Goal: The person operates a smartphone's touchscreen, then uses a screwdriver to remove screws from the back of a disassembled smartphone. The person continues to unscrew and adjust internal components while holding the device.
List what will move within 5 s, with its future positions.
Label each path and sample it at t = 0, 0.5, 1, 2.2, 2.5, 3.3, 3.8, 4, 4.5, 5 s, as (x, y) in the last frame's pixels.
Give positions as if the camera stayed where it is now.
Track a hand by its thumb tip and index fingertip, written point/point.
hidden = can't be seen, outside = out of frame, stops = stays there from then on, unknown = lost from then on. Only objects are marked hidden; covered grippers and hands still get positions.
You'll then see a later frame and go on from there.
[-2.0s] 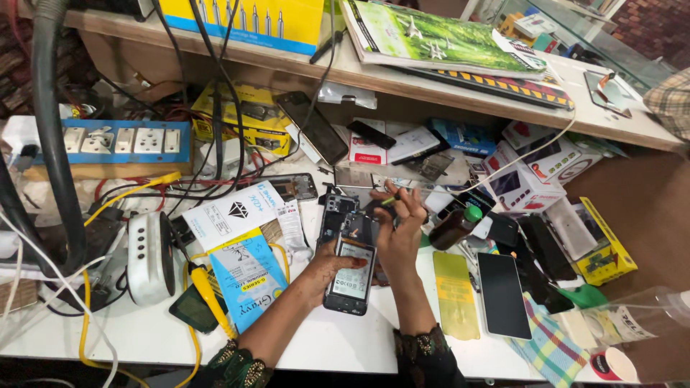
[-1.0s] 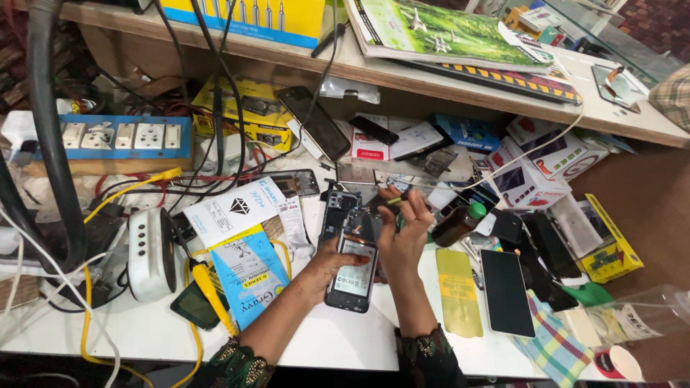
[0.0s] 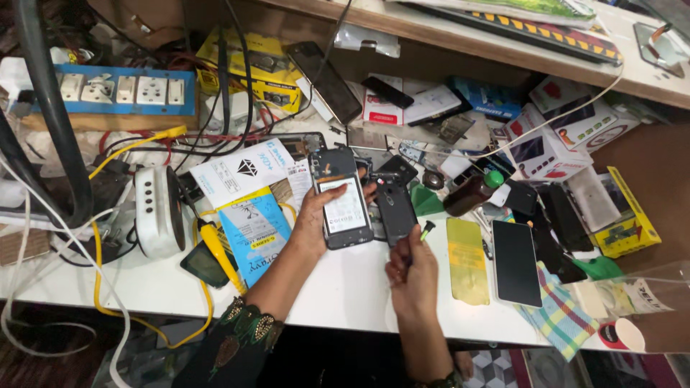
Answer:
smartphone with exposed battery: (342, 198) (347, 198) (410, 212) (369, 242) (356, 220) (367, 238) stops
green and black screwdriver: (419, 239) (385, 238) (473, 204) (445, 133) (449, 209) (463, 214) (456, 218) (455, 218) stops
left hand: (344, 186)/(353, 170) (347, 185)/(353, 168) (370, 234)/(391, 228) (384, 219)/(389, 219) (364, 195)/(371, 195) (382, 222)/(387, 214) (380, 224)/(384, 215) stops
right hand: (425, 232)/(412, 238) (363, 226)/(377, 221) (450, 219)/(455, 193) (422, 150)/(438, 151) (428, 209)/(428, 206) (458, 221)/(490, 193) (447, 223)/(481, 202) (443, 220)/(479, 200) (444, 221)/(480, 199) (440, 220)/(474, 197)

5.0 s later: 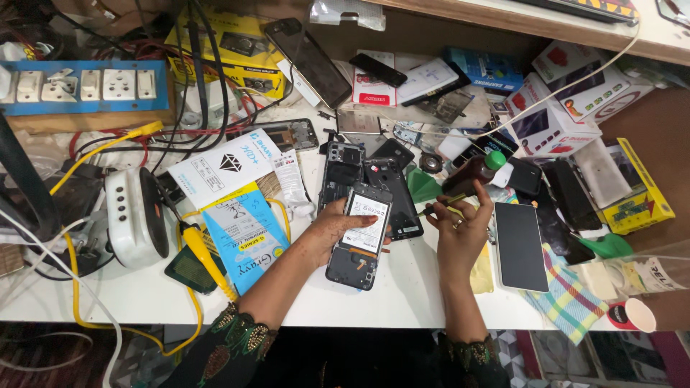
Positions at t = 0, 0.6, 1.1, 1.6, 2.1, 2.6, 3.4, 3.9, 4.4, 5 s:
green and black screwdriver: (450, 203) (457, 200) (424, 181) (413, 181) (413, 181) (415, 181) (382, 180) (377, 170) (380, 165) (381, 172)
left hand: (376, 220)/(378, 210) (376, 223)/(380, 213) (383, 232)/(387, 216) (383, 234)/(390, 217) (384, 235)/(388, 217) (384, 236)/(387, 215) (380, 229)/(385, 213) (377, 225)/(381, 207) (372, 220)/(375, 201) (372, 220)/(374, 199)
right hand: (438, 208)/(474, 183) (451, 201)/(493, 181) (431, 178)/(465, 158) (415, 180)/(451, 158) (414, 180)/(452, 159) (413, 182)/(454, 159) (387, 191)/(396, 161) (375, 176)/(388, 149) (371, 174)/(388, 152) (367, 174)/(385, 156)

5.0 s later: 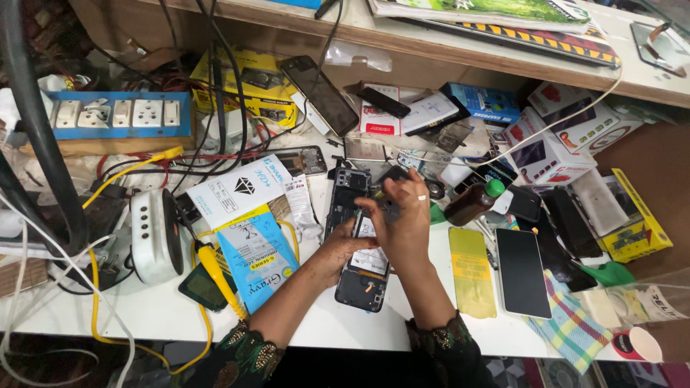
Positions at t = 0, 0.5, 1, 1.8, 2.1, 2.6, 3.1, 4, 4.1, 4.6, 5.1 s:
smartphone with exposed battery: (367, 258) (366, 255) (365, 254) (364, 252) (365, 252) (364, 253) (362, 248) (363, 248) (363, 249) (391, 220) (386, 255)
green and black screwdriver: (386, 197) (382, 191) (383, 189) (379, 195) (377, 195) (382, 200) (385, 198) (459, 238) (458, 238) (453, 240) (461, 244)
left hand: (377, 243)/(379, 223) (376, 241)/(379, 222) (377, 241)/(378, 222) (374, 240)/(378, 219) (376, 241)/(377, 217) (375, 241)/(378, 213) (374, 232)/(370, 215) (374, 231)/(374, 216) (374, 232)/(373, 216) (395, 235)/(399, 191) (409, 265)/(446, 247)
right hand: (373, 199)/(390, 183) (378, 204)/(394, 177) (377, 201)/(398, 179) (370, 198)/(393, 184) (377, 205)/(389, 183) (380, 205)/(378, 194) (372, 201)/(400, 191) (447, 240)/(480, 225) (444, 240)/(475, 223) (443, 242)/(478, 224) (457, 244)/(463, 228)

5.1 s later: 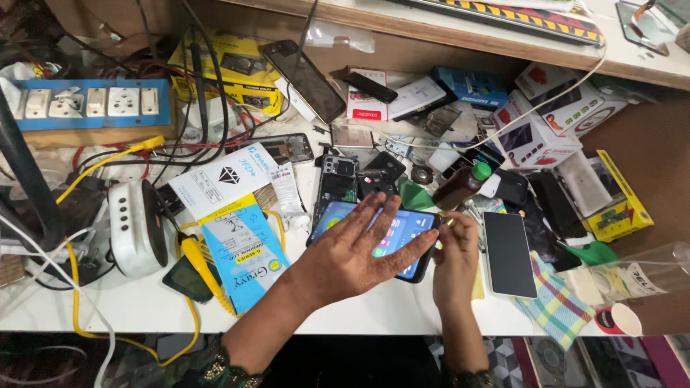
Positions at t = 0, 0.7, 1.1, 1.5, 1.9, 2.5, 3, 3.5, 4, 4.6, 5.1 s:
green and black screwdriver: (448, 228) (444, 278) (445, 282) (445, 285) (448, 285) stops
left hand: (395, 250)/(430, 231) (413, 275)/(448, 246) (418, 279)/(450, 248) (417, 277)/(448, 247) (418, 277)/(448, 249) (417, 279)/(450, 247) stops
right hand: (445, 228)/(451, 212) (446, 264)/(431, 242) (450, 266)/(434, 247) (451, 271)/(435, 251) (470, 265)/(438, 250) (446, 275)/(440, 256) (451, 275)/(440, 253) (438, 289)/(440, 253) (437, 291)/(443, 253) (438, 290)/(443, 253) (465, 278)/(441, 252)

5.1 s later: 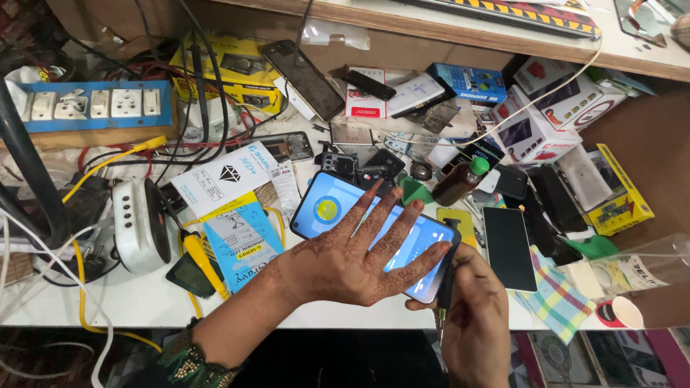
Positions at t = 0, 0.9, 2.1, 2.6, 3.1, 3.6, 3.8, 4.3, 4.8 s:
smartphone with exposed battery: (374, 238) (373, 237) (397, 216) (383, 265) (376, 252) (366, 251) (367, 252) (363, 250) (357, 238)
green and black screwdriver: (445, 282) (444, 285) (483, 240) (418, 185) (402, 181) (392, 188) (391, 189) (434, 184) (454, 208)
left hand: (416, 275)/(448, 239) (411, 271)/(446, 239) (396, 241)/(402, 204) (399, 250)/(408, 231) (393, 235)/(402, 224) (381, 234)/(389, 223) (381, 234)/(389, 225) (377, 231)/(385, 220) (366, 220)/(373, 211)
right hand: (461, 271)/(437, 246) (429, 278)/(430, 251) (485, 253)/(468, 250) (400, 200)/(400, 198) (380, 196)/(385, 200) (369, 200)/(379, 206) (367, 200)/(376, 205) (423, 191)/(417, 179) (433, 214)/(481, 192)

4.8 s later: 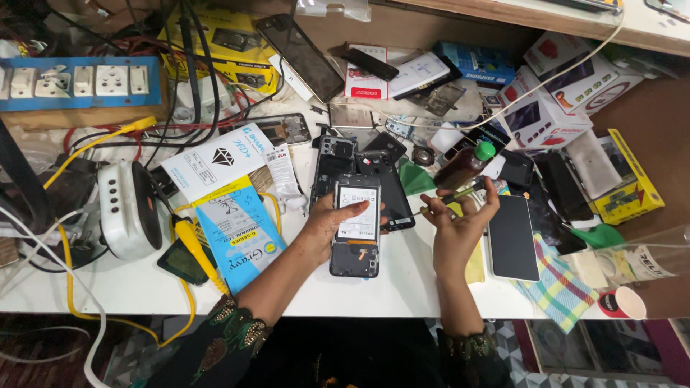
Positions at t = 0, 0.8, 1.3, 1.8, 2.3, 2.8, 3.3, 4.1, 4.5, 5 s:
smartphone with exposed battery: (356, 225) (360, 231) (361, 232) (362, 235) (365, 241) stops
green and black screwdriver: (457, 195) (448, 197) (447, 198) (450, 198) (434, 181) (432, 183) (432, 183) (431, 184) (425, 181) (424, 183)
left hand: (365, 206)/(373, 197) (373, 213)/(378, 201) (375, 215)/(379, 207) (377, 217)/(381, 207) (383, 228)/(388, 212) stops
right hand: (436, 201)/(486, 178) (426, 205)/(467, 181) (428, 202)/(469, 180) (439, 196)/(481, 182) (425, 176)/(466, 165) (423, 178)/(462, 165) (422, 180)/(466, 165) (419, 185)/(467, 162) (412, 184)/(462, 159) (411, 185)/(461, 159)

